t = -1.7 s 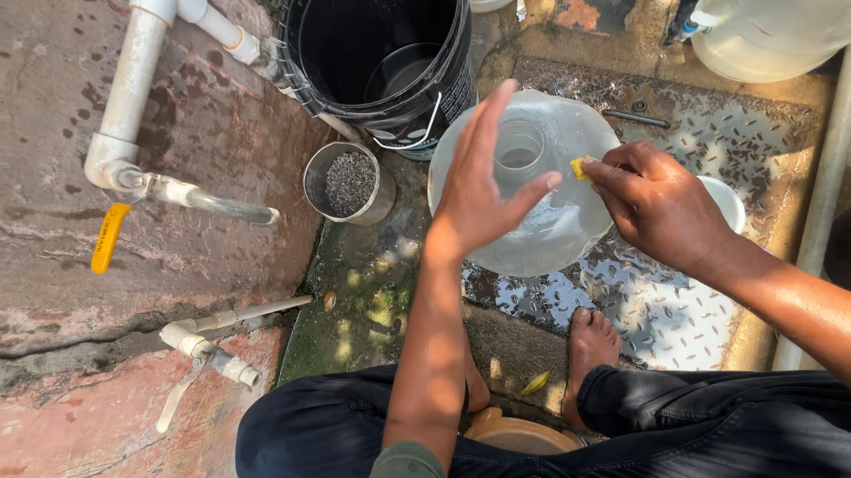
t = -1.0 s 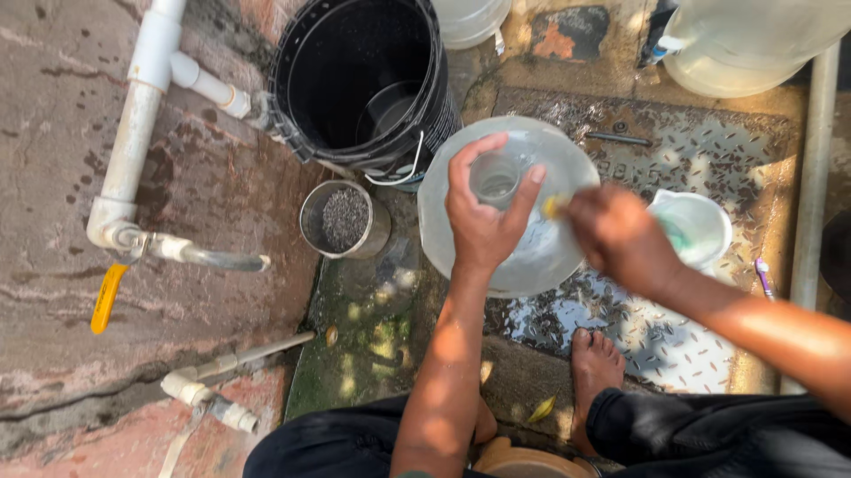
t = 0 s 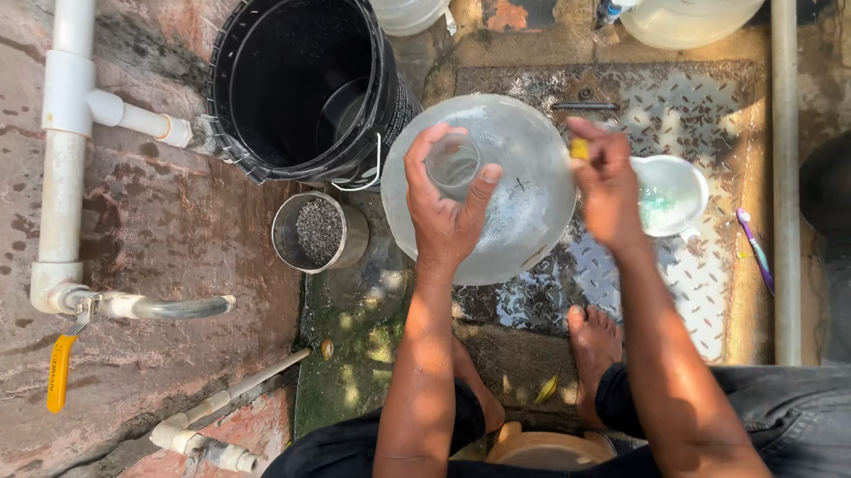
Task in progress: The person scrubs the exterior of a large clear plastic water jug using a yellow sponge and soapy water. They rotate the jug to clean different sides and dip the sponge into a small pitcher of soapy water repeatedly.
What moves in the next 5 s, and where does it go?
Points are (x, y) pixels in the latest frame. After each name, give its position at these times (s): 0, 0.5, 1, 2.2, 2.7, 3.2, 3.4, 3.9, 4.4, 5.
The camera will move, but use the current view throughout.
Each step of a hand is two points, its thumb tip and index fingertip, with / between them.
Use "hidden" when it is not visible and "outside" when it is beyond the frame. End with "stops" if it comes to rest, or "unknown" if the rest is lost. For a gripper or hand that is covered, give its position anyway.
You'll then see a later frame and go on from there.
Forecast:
large clear plastic water jug: (479, 190) (477, 200) (493, 220) (460, 275) (454, 252) (464, 262) (464, 257) (467, 267) (474, 284) (463, 251)
small yellow sponge: (578, 150) (551, 126) (581, 159) (512, 206) (644, 179) (514, 213) (441, 232) (387, 258) (433, 249) (609, 196)
left hand: (496, 175)/(441, 133) (500, 178)/(449, 143) (504, 236)/(475, 189) (346, 322)/(311, 300) (320, 293)/(294, 276) (309, 292)/(299, 291) (306, 298)/(301, 301) (313, 307)/(293, 303) (298, 312)/(294, 300) (354, 304)/(365, 296)
right hand: (582, 172)/(592, 161) (545, 149)/(545, 122) (574, 175)/(567, 143) (512, 237)/(516, 197) (641, 187)/(645, 185) (496, 245)/(510, 207) (430, 289)/(437, 238) (420, 300)/(412, 251) (452, 288)/(461, 234) (627, 177)/(623, 179)

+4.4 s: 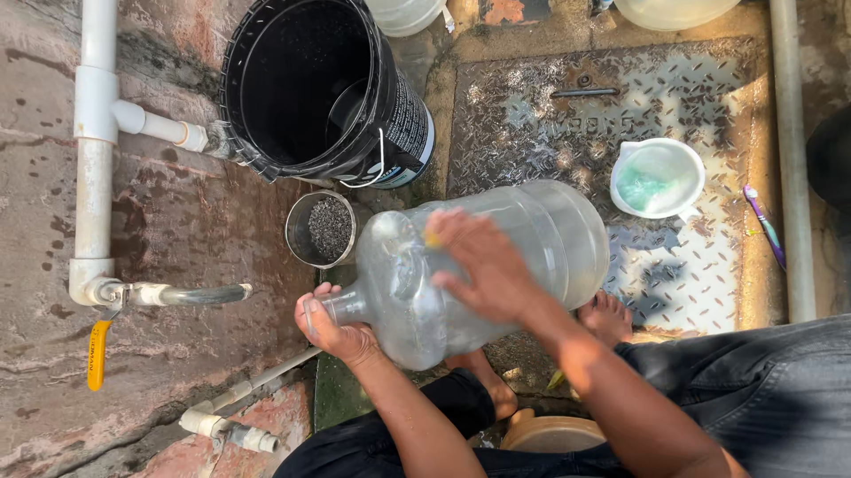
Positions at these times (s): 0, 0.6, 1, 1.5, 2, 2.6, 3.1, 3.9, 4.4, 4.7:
large clear plastic water jug: (476, 272) (468, 245) (494, 223) (513, 213) (485, 228) (473, 186) (449, 183) (445, 196) (451, 210) (444, 212)
small yellow sponge: (433, 238) (606, 183) (634, 179) (560, 132) (569, 142) (588, 163) hidden hidden hidden hidden
left hand: (308, 302)/(304, 291) (362, 298)/(373, 291) (415, 237)/(387, 230) (530, 203)/(508, 173) (505, 195)/(467, 173) (395, 226)/(366, 195) (366, 208)/(325, 158) (381, 184)/(354, 127) (392, 208)/(364, 149) (377, 215)/(348, 155)
right hand: (452, 274)/(460, 222) (623, 164)/(620, 165) (634, 178)/(638, 163) (585, 131)/(560, 132) (565, 206)/(551, 216) (596, 166)/(595, 137) (616, 170)/(601, 173) (412, 228)/(380, 132) (412, 214)/(397, 112) (429, 195)/(416, 102)

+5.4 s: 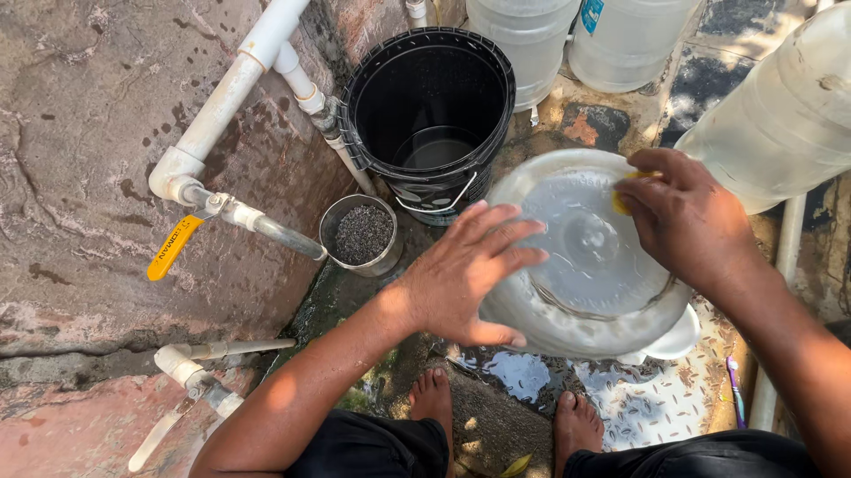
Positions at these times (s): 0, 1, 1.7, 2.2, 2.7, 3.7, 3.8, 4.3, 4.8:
large clear plastic water jug: (585, 255) (569, 254) (568, 246) (557, 241) (570, 239) (569, 229) (568, 231) (594, 239) (612, 246)
small yellow sponge: (624, 200) (589, 203) (615, 203) (601, 250) (650, 195) (636, 236) (646, 225) (593, 277) (603, 269)
left hand: (519, 342)/(539, 256) (528, 352)/(543, 270) (525, 358)/(560, 284) (533, 351)/(553, 276) (500, 321)/(541, 253) (542, 320)/(584, 246) (540, 324)/(597, 254) (523, 326)/(575, 259) (537, 340)/(584, 274)
right hand: (632, 207)/(622, 193) (602, 210)/(600, 203) (618, 224)/(620, 220) (603, 257)/(607, 244) (665, 210)/(673, 187) (640, 250)/(640, 241) (656, 236)/(655, 225) (623, 280)/(620, 266) (632, 275)/(628, 262)

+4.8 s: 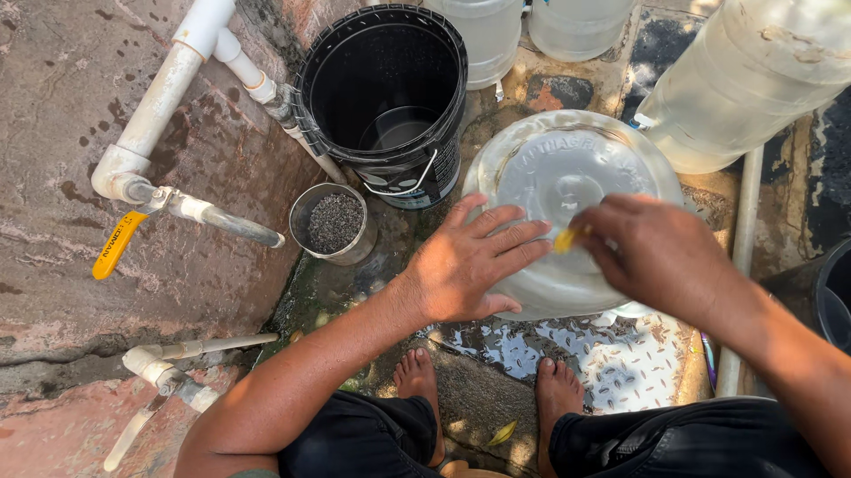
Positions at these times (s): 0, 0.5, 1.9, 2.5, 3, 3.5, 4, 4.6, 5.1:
large clear plastic water jug: (572, 215) (575, 221) (559, 216) (572, 220) (562, 222) (569, 223) (563, 235) (548, 228) (576, 243)
small yellow sponge: (565, 239) (578, 190) (568, 190) (522, 150) (589, 158) (541, 176) (588, 146) (593, 148) (528, 183)
left hand: (507, 314)/(546, 244) (505, 314)/(549, 257) (499, 314)/(534, 255) (502, 318)/(537, 266) (527, 321)/(532, 241) (518, 331)/(552, 266) (512, 339)/(565, 288) (529, 347)/(575, 278) (500, 337)/(555, 272)
right hand: (592, 242)/(588, 230) (597, 194)/(596, 184) (573, 201)/(572, 190) (526, 230)/(515, 154) (576, 219)/(598, 141) (549, 246)/(546, 163) (564, 234)/(576, 150) (575, 216)/(583, 144) (543, 264)/(528, 181)

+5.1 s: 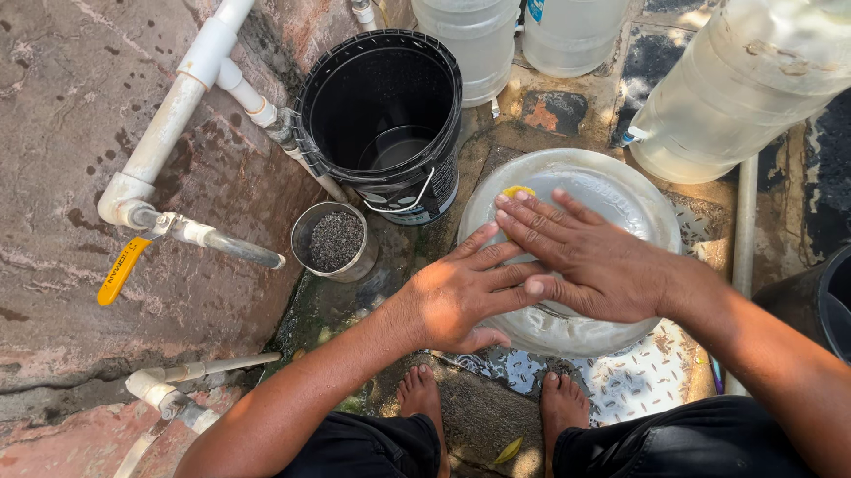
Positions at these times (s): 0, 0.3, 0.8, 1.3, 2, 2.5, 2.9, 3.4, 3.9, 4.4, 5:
large clear plastic water jug: (569, 252) (558, 242) (555, 241) (553, 239) (551, 236) (547, 236) (550, 237) (551, 235) (555, 234) (544, 235) (555, 240)
small yellow sponge: (519, 195) (582, 158) (559, 208) (569, 218) (564, 219) (571, 250) (724, 165) (738, 175) (614, 181) (563, 216) (596, 182)
left hand: (500, 348)/(550, 281) (510, 349)/(545, 281) (515, 350)/(548, 280) (516, 348)/(548, 281) (517, 350)/(549, 282) (515, 346)/(548, 279) (515, 345)/(545, 275) (517, 347)/(547, 276) (522, 346)/(555, 278) (517, 345)/(548, 275) (519, 352)/(556, 284)
right hand: (538, 274)/(520, 193) (580, 219)/(573, 166) (581, 220)/(559, 207) (577, 232)/(558, 222) (567, 228)/(554, 219) (577, 274)/(569, 252) (712, 175)/(705, 154) (746, 177)/(732, 168) (619, 215)/(613, 167) (573, 269)/(552, 210) (601, 193)/(589, 175)

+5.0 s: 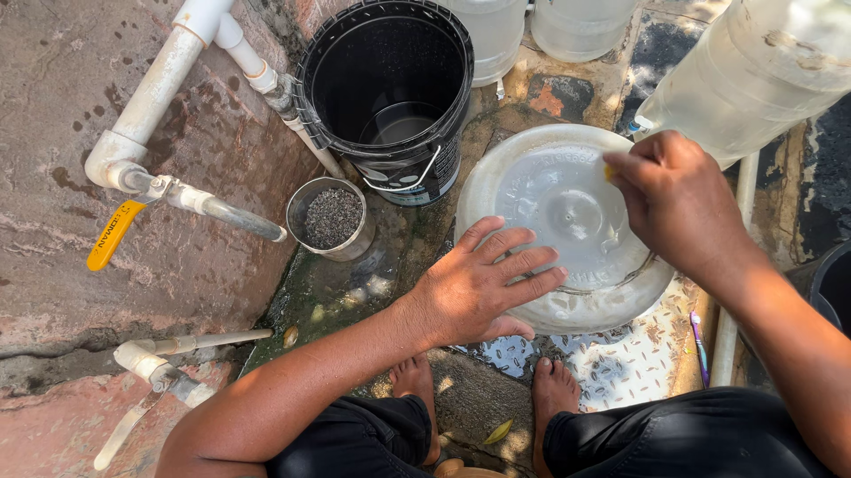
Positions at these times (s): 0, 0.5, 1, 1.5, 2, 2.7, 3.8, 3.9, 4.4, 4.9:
large clear plastic water jug: (565, 230) (568, 235) (564, 235) (577, 240) (561, 247) (566, 238) (588, 235) (572, 229) (521, 180) (525, 184)
small yellow sponge: (609, 170) (578, 145) (561, 147) (520, 194) (497, 223) (513, 208) (631, 161) (640, 151) (630, 178) (622, 199)
left hand: (522, 343)/(565, 276) (521, 347)/(565, 284) (532, 348)/(561, 264) (504, 336)/(534, 264) (529, 364)/(574, 308) (552, 370)/(592, 301) (505, 299)/(562, 275) (505, 283)/(549, 262) (484, 296)/(518, 232) (504, 266)/(490, 158)
right hand: (613, 182)/(602, 163) (586, 175)/(551, 151) (589, 181)/(577, 146) (557, 216)/(543, 181) (542, 237)/(520, 184) (544, 244)/(524, 174) (638, 173)/(647, 157) (650, 159)/(662, 149) (598, 288)/(607, 285) (632, 216)/(636, 208)

